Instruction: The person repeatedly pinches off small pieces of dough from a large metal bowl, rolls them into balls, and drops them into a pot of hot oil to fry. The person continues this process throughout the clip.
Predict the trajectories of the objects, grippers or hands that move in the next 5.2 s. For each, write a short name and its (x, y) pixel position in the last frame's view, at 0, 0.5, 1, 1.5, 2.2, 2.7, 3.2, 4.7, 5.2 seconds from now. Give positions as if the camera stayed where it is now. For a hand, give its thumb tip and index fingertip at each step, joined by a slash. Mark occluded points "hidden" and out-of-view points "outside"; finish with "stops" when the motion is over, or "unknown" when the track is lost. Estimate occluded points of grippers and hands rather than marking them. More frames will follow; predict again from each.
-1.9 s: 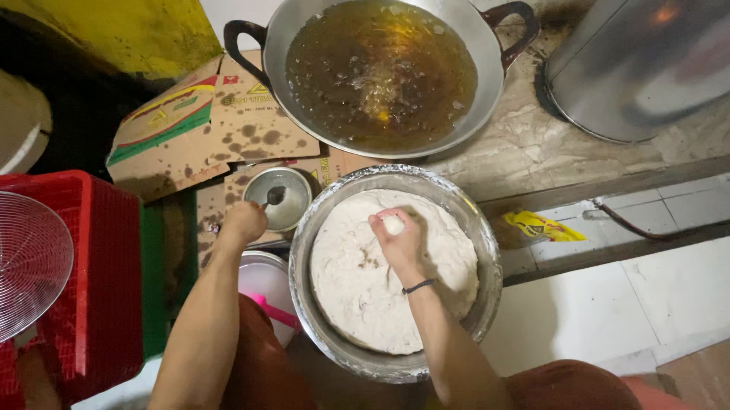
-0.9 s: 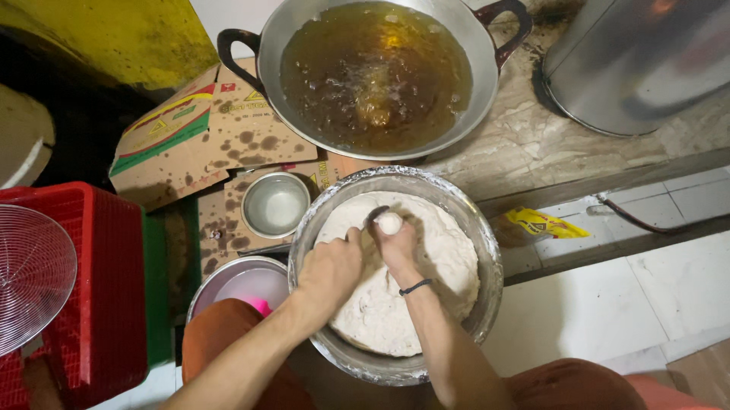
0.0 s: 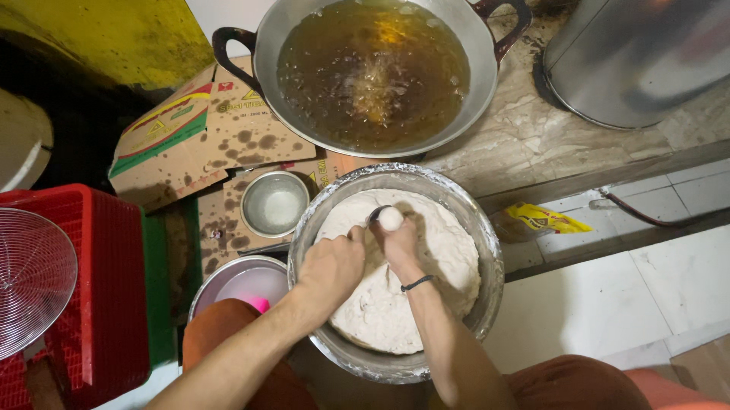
metal spoon: (372, 216) (371, 222) (348, 106) (274, 157) (273, 208) (274, 197) (358, 201) (324, 90) (263, 195)
small dough ball: (390, 219) (391, 216) (357, 103) hidden hidden hidden hidden hidden hidden
left hand: (349, 248)/(350, 245) (347, 226)/(355, 237) (338, 114)/(337, 117) (257, 184)/(258, 190) (261, 222)/(261, 228) (263, 217)/(262, 219) (336, 238)/(338, 230) (312, 122)/(309, 119) (252, 213)/(252, 223)
right hand: (368, 221)/(380, 215) (373, 224)/(384, 216) (360, 237)/(358, 221) (373, 244)/(385, 229) (364, 218)/(375, 212) (355, 223)/(369, 214) (356, 216)/(364, 210) (358, 246)/(379, 228) (340, 258)/(352, 254)

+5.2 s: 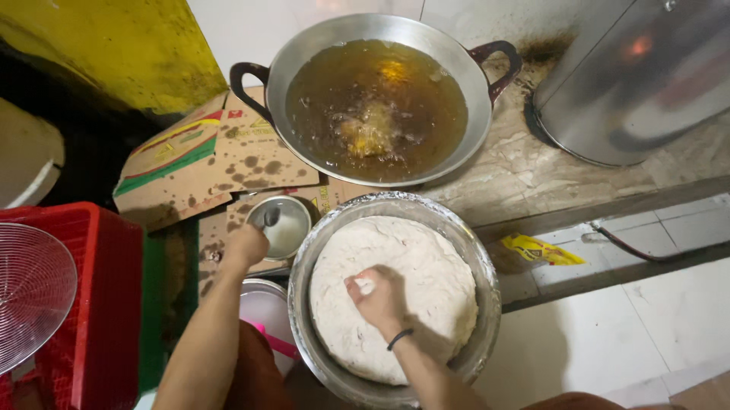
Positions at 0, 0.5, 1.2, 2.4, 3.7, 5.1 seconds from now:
metal spoon: (269, 219) (274, 226) (278, 212) (341, 222) (363, 187) (272, 231)
small dough ball: (365, 285) (390, 250) (387, 246) (385, 246) (378, 174) hidden
left hand: (257, 236)/(256, 246) (262, 241)/(261, 244) (266, 234)/(265, 236) (322, 250)/(320, 252) (335, 199)/(335, 217) (262, 243)/(259, 252)
right hand: (343, 282)/(356, 279) (372, 243)/(382, 238) (362, 240)/(373, 234) (355, 243)/(368, 235) (374, 240)/(379, 248) (379, 245)/(384, 240)

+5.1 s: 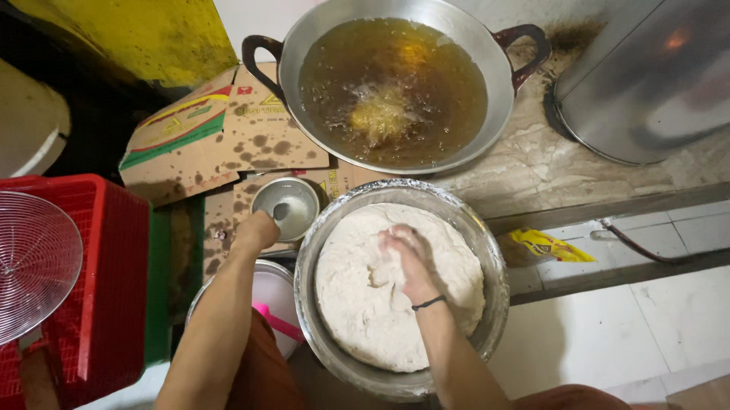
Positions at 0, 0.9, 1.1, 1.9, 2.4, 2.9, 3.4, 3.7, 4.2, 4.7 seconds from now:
metal spoon: (279, 214) (292, 195) (321, 194) (387, 232) (388, 233) (383, 125) (294, 160) (281, 208) (288, 209) (291, 203)
small dough ball: hidden (397, 239) (394, 239) (397, 234) (406, 228) (390, 129) hidden hidden hidden hidden
left hand: (268, 226)/(266, 235) (279, 217)/(277, 219) (306, 233)/(308, 230) (366, 264)/(366, 261) (365, 239)/(369, 250) (372, 138)/(369, 140) (274, 189)/(284, 184) (271, 221)/(267, 229) (275, 220)/(271, 227) (277, 225)/(272, 226)
right hand: (389, 236)/(395, 231) (373, 232)/(380, 228) (364, 236)/(379, 229) (376, 234)/(386, 231) (389, 234)/(395, 234) (373, 255)/(382, 237) (349, 280)/(361, 271) (411, 234)/(413, 232) (366, 237)/(380, 228) (364, 235)/(378, 225)

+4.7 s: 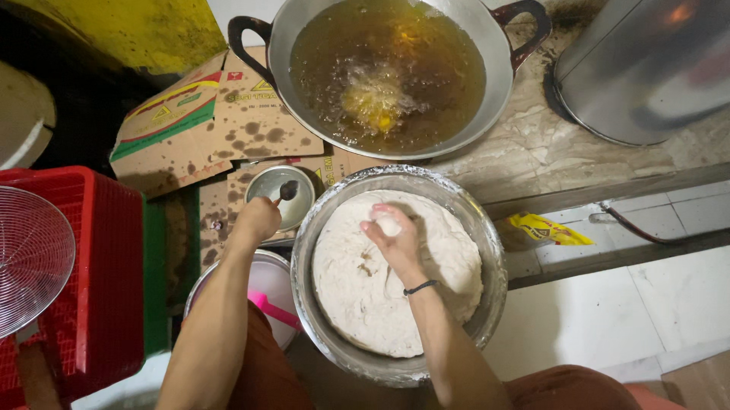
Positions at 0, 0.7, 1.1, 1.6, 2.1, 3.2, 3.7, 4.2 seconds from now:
metal spoon: (285, 192) (380, 216) (377, 234) (358, 133) (349, 103) (280, 198) (280, 188) (378, 213)
small dough ball: (387, 224) (395, 221) (391, 229) (377, 122) hidden hidden hidden hidden
left hand: (271, 215)/(266, 216) (357, 252)/(356, 245) (361, 248)/(356, 251) (341, 145)/(351, 155) (329, 138)/(327, 133) (268, 210)/(263, 218) (268, 206)/(267, 211) (355, 249)/(355, 241)
right hand: (359, 224)/(373, 213) (376, 221)/(387, 219) (381, 223)/(386, 223) (380, 219)/(389, 228) (354, 259)/(373, 237) (371, 218)/(387, 213) (366, 218)/(375, 214) (377, 218)/(385, 218)

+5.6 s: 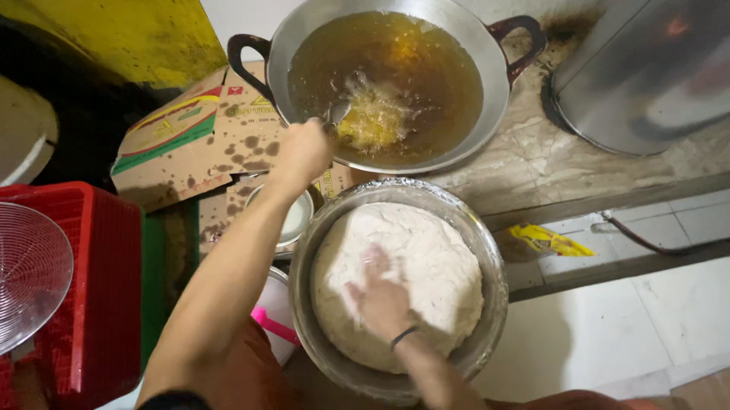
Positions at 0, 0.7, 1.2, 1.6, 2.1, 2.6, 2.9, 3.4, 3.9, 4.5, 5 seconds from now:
metal spoon: (335, 115) (273, 212) (282, 210) (283, 200) (373, 216) (301, 202) (326, 223) (381, 228) (380, 238) (392, 132) (284, 181)
small dough ball: hidden hidden (389, 235) (389, 238) (390, 236) (392, 237) (392, 236) (392, 231) (396, 231) (401, 130) hidden
left hand: (321, 139)/(320, 138) (265, 223)/(263, 233) (269, 223)/(265, 230) (271, 216)/(270, 220) (347, 254)/(348, 247) (287, 235)/(286, 234) (325, 250)/(325, 244) (358, 261)/(357, 257) (357, 241)/(361, 252) (384, 144)/(379, 142) (266, 201)/(266, 215)
right hand: (371, 282)/(372, 255) (409, 229)/(397, 229) (366, 238)/(384, 213) (361, 233)/(377, 218) (368, 236)/(379, 223) (365, 235)/(376, 231) (368, 229)/(377, 224) (373, 231)/(381, 222) (378, 240)/(390, 231) (337, 281)/(356, 252) (377, 263)/(393, 247)

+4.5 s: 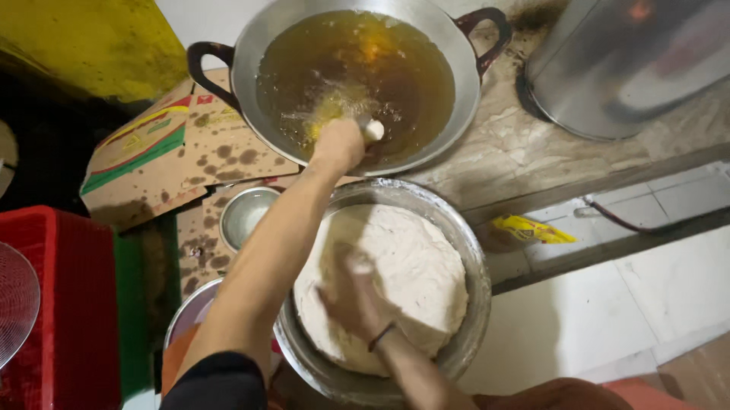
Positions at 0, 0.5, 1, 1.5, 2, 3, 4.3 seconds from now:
metal spoon: (365, 132) (256, 190) (260, 217) (262, 211) (348, 225) (363, 126) (263, 214)
small dough ball: hidden hidden hidden (370, 241) (372, 238) (373, 122) hidden
left hand: (358, 145)/(353, 143) (238, 212)/(240, 226) (254, 234)/(251, 238) (250, 228)/(250, 233) (324, 263)/(326, 252) (358, 141)/(353, 140) (253, 231)/(250, 237)
right hand: (316, 289)/(335, 259) (359, 267)/(374, 250) (350, 236)/(355, 224) (344, 234)/(352, 231) (349, 235)/(355, 232) (371, 232)/(381, 235) (337, 240)/(353, 217)

